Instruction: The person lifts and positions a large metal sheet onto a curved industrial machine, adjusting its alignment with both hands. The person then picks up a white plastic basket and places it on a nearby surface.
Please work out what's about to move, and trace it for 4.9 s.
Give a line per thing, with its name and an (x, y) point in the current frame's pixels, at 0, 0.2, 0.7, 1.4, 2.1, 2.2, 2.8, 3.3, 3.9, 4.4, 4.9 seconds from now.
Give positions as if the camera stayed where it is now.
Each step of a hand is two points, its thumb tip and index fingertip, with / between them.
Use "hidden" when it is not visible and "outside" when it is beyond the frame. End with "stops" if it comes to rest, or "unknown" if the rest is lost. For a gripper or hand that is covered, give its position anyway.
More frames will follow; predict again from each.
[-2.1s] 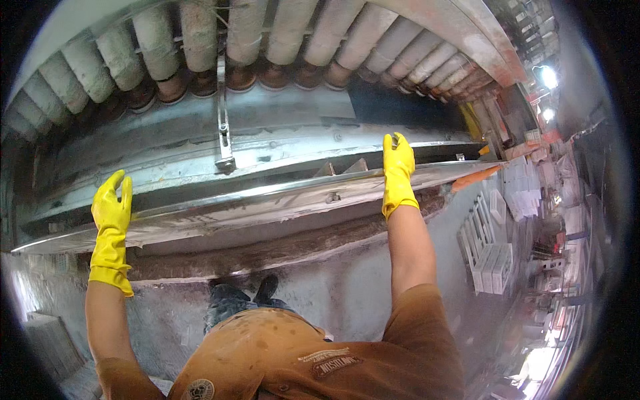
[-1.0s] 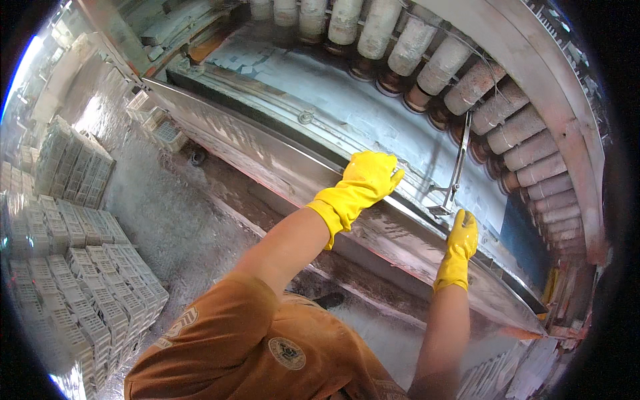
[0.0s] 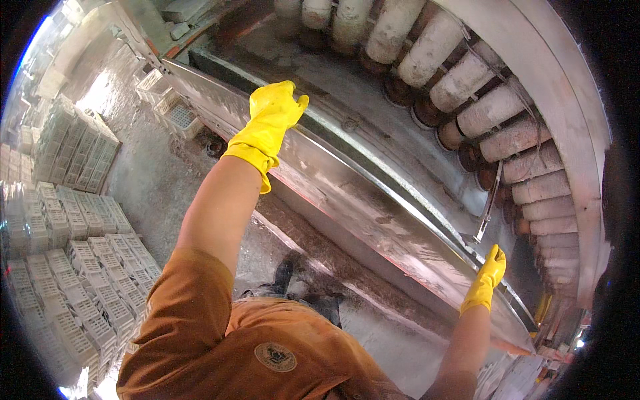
long metal sheet panel: (355, 205) (356, 205) (358, 204) (332, 170) (269, 138) (262, 138) (250, 149) (252, 160) (253, 162) stops
left hand: (305, 98)/(290, 86) (305, 98)/(289, 87) (304, 101)/(288, 91) (302, 103)/(293, 100) (224, 61)/(218, 57) (229, 69)/(226, 64) (261, 39)/(261, 34) (269, 35)/(269, 34) (262, 36)/(263, 37) (260, 46)/(260, 39) (268, 48)/(270, 40)
right hand: (496, 244)/(494, 246) (494, 244)/(493, 248) (491, 242)/(490, 242) (404, 147)/(420, 151) (393, 152)/(406, 161) (371, 149)/(390, 150) (331, 146)/(340, 148) (320, 161)/(331, 162) (319, 165)/(333, 168) stops

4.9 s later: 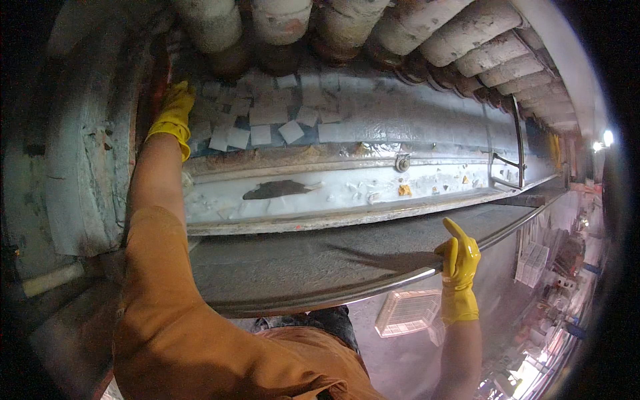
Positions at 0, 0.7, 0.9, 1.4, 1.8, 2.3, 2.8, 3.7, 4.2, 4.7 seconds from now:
long metal sheet panel: (370, 262) (370, 262) (372, 260) (382, 254) (419, 258) (427, 256) (413, 242) (399, 236) (406, 235) (407, 235)
left hand: (190, 86)/(183, 75) (189, 111)/(179, 101) (187, 112)/(178, 103) (201, 146)/(194, 141) (355, 264)/(326, 234) (357, 261)/(332, 230) (359, 261)/(342, 233) (374, 259)/(368, 240) (379, 262)/(375, 243) (382, 260)/(377, 243)
right hand: (453, 237)/(450, 220) (450, 236)/(449, 221) (450, 234)/(448, 219) (451, 217)/(450, 206) (444, 209)/(448, 209) (460, 207)/(463, 184) (486, 173)/(495, 163) (495, 174)/(504, 166) stops

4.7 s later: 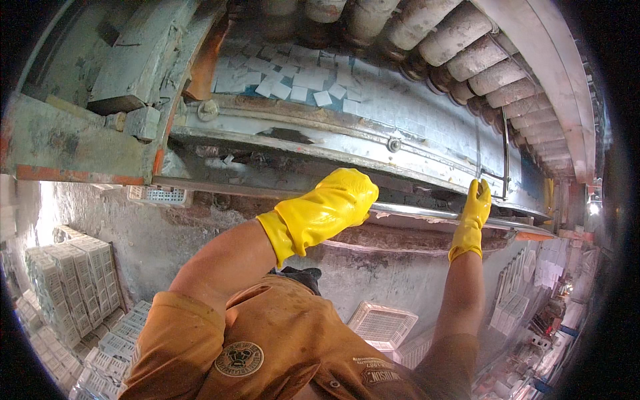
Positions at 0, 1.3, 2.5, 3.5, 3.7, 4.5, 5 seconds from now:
long metal sheet panel: (388, 211) (419, 219) (483, 227) (518, 235) (515, 233) (508, 227) (508, 226)
left hand: (364, 213)/(361, 200) (415, 212)/(412, 201) (400, 192)/(407, 163) (510, 231)/(520, 220) (517, 220)/(516, 202) (498, 194)/(491, 187) (503, 194)/(496, 187)
right hand: (474, 180)/(482, 180) (475, 175)/(477, 171) (342, 376)/(346, 373) (440, 320)/(437, 319) (459, 305)/(457, 304) (538, 214)/(539, 215) (540, 212)/(541, 212)

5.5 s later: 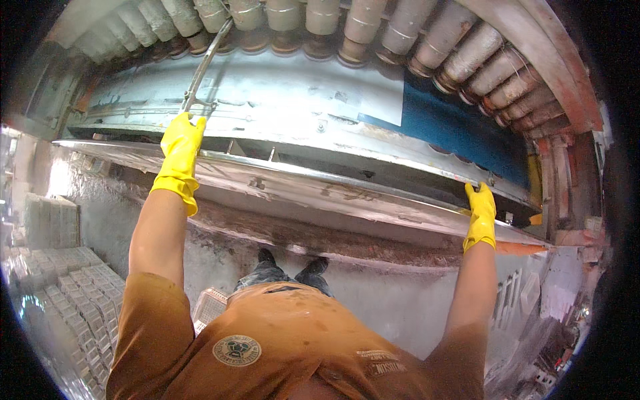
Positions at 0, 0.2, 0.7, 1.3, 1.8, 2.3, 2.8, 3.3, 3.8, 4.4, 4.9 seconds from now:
long metal sheet panel: (275, 185) (272, 183) (267, 180) (267, 180) (265, 177) (273, 173) (269, 173) (266, 174) (278, 181) (294, 184) (294, 185)
left hand: (202, 119)/(187, 117) (201, 116)/(187, 114) (208, 114)/(194, 117) (208, 113)/(194, 112) (208, 111)/(199, 115) (211, 107)/(204, 110) (208, 108)/(200, 112) (205, 111)/(197, 115) (205, 108)/(193, 111) (202, 112)/(185, 109) (200, 113)/(185, 110)
right hand: (468, 182)/(481, 182) (468, 185)/(478, 186) (471, 184)/(478, 187) (473, 183)/(482, 182) (476, 178)/(484, 177) (476, 173)/(480, 175) (471, 173)/(479, 173) (469, 169)/(475, 169) (469, 175)/(477, 175) (466, 174)/(474, 176) (466, 175)/(472, 177)

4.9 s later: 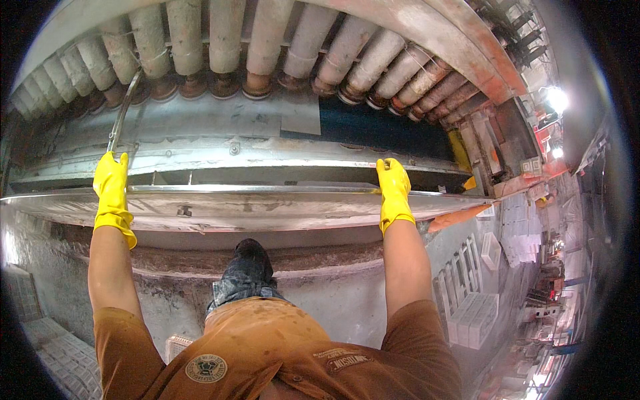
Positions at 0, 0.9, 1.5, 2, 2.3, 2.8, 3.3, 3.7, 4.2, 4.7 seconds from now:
long metal sheet panel: (218, 208) (213, 208) (210, 209) (210, 210) (207, 210) (206, 208) (205, 209) (206, 209) (212, 208) (226, 202)
right hand: (380, 161)/(388, 162) (381, 161)/(388, 163) (382, 161)/(389, 163) (382, 159)/(389, 162) (382, 159)/(389, 161) (382, 159)/(390, 160) (382, 157)/(391, 158) (382, 156)/(390, 156) (346, 195)/(356, 178) (499, 184)/(526, 172)

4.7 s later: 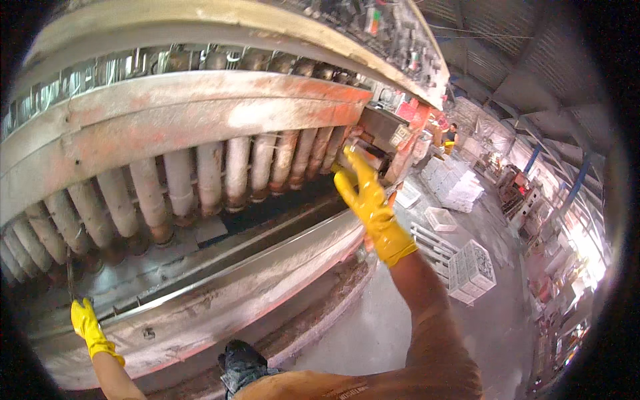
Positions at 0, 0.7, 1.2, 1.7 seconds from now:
long metal sheet panel: (180, 322) (174, 327) (169, 330) (168, 345)
left hand: (83, 299)/(76, 301) (85, 298)/(77, 301) (83, 301)/(75, 305) (93, 285)/(86, 285)
right hand: (336, 179)/(348, 153) outside/(371, 12) unknown

